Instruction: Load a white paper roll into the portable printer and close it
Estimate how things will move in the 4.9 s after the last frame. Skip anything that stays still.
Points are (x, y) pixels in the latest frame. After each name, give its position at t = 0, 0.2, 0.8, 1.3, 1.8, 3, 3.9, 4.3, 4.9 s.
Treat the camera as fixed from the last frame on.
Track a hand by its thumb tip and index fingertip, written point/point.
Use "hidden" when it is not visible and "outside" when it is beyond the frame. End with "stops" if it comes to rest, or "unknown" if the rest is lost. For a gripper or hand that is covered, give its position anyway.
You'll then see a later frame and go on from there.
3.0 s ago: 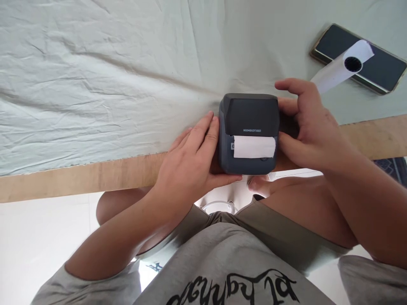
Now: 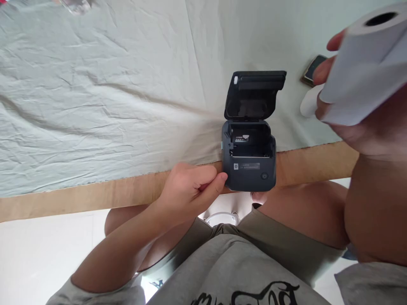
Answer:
white paper roll with narrow core: (362, 68) (335, 83) (284, 113) (290, 114) stops
white paper roll with wide black core: (310, 103) (310, 103) (310, 103) (324, 94) (317, 97) (282, 124) (248, 149) (253, 152) (257, 162)
left hand: (221, 173)/(193, 196) (219, 171)/(192, 193) (234, 141)/(189, 172) (217, 157)/(189, 178) (211, 162)/(187, 183) (219, 166)/(202, 187) (232, 151)/(224, 129) (241, 163)/(230, 118) (243, 160)/(228, 116)
right hand: (332, 60)/(307, 62) (292, 88)/(314, 89) (272, 126)/(277, 93) (306, 107)/(321, 81) (303, 111)/(302, 80) (276, 135)/(263, 102) (258, 159)/(261, 172) (283, 134)/(265, 108) unknown

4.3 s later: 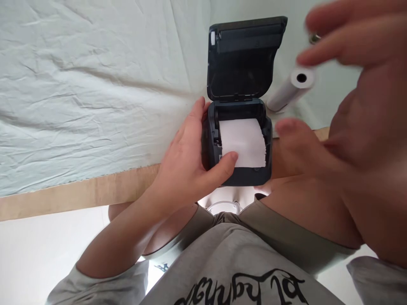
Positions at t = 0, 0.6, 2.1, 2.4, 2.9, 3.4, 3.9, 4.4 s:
white paper roll with wide black core: (242, 141) (246, 153) (246, 153) (246, 153) (246, 153) (246, 153) (242, 137) (391, 37)
left hand: (229, 155)/(214, 100) (230, 152)/(212, 98) (224, 172)/(218, 126) (234, 186)/(216, 122) (234, 181)/(215, 124) (233, 182)/(211, 126) stops

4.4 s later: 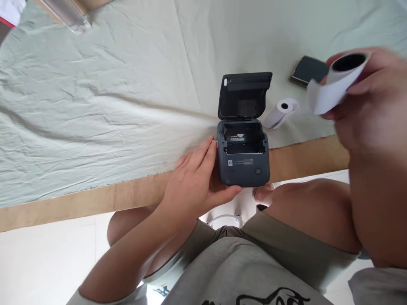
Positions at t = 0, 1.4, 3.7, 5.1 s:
white paper roll with narrow core: (279, 114) (276, 116) (250, 132) (245, 151)
white paper roll with wide black core: (337, 83) (308, 96) stops
left hand: (238, 186)/(219, 141) (237, 184)/(215, 140) (232, 178)/(235, 152) (237, 162)/(216, 117)
right hand: (329, 89)/(319, 77) (259, 122)/(261, 101) (241, 136)/(261, 134) (263, 124)/(268, 82)

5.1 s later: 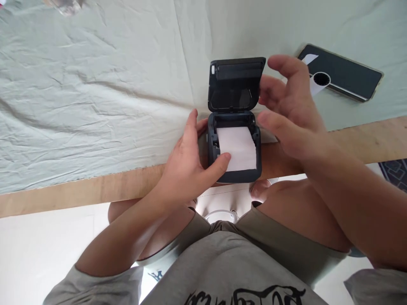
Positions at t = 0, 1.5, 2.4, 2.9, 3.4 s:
white paper roll with narrow core: (237, 146) (240, 156) stops
left hand: (227, 157)/(207, 108) (223, 163)/(223, 126) (233, 186)/(214, 129) (231, 187)/(216, 131) (224, 184)/(213, 132)
right hand: (254, 115)/(263, 69) (259, 151)/(246, 134) (246, 140)/(240, 118) (247, 133)/(248, 105) (248, 142)/(246, 106)

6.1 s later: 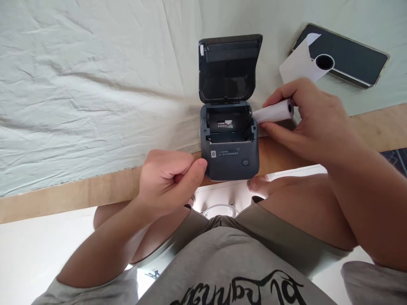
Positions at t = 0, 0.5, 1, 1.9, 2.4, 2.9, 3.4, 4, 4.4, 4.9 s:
white paper roll with narrow core: (273, 112) (270, 102) (259, 74) stops
white paper roll with wide black core: (308, 66) (308, 66) (308, 66) (310, 79) (309, 80) (259, 100) (227, 109) (227, 112) (223, 125) (226, 141)
left hand: (206, 160)/(171, 188) (203, 162)/(171, 189) (198, 163)/(171, 189) (197, 159)/(166, 189) (205, 160)/(171, 192) (171, 150)/(143, 188) (177, 156)/(157, 189) (172, 151)/(160, 181) (177, 141)/(174, 154) (221, 146)/(210, 107)
right hand: (263, 125)/(265, 109) (264, 118)/(263, 82) (287, 93)/(327, 37) (292, 96)/(311, 42) (287, 100)/(288, 62) (266, 110)/(249, 100) (254, 112)/(230, 109) (246, 112)/(240, 119) (245, 123)/(245, 138) (241, 154)/(241, 150)

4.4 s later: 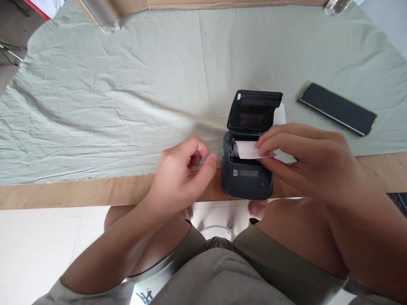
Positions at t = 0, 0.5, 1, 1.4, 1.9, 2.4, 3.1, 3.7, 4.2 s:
white paper roll with wide black core: (251, 150) (250, 162) (252, 163) (254, 173) (254, 173) (254, 173) (254, 173) (254, 173) (251, 158)
left hand: (209, 156)/(204, 167) (241, 166)/(235, 132) (243, 173)/(223, 125) (243, 176)/(245, 150) (244, 193)/(229, 134) (244, 204)/(227, 143) (241, 199)/(225, 146) (242, 193)/(225, 144) (242, 193)/(225, 146)
right hand: (265, 150)/(266, 162) (262, 175)/(262, 172) (289, 127)/(292, 113) (257, 150)/(290, 153) (264, 147)/(279, 162) (266, 157)/(271, 155) (252, 165)/(276, 150) (267, 131)/(290, 135) (254, 155)/(253, 153)

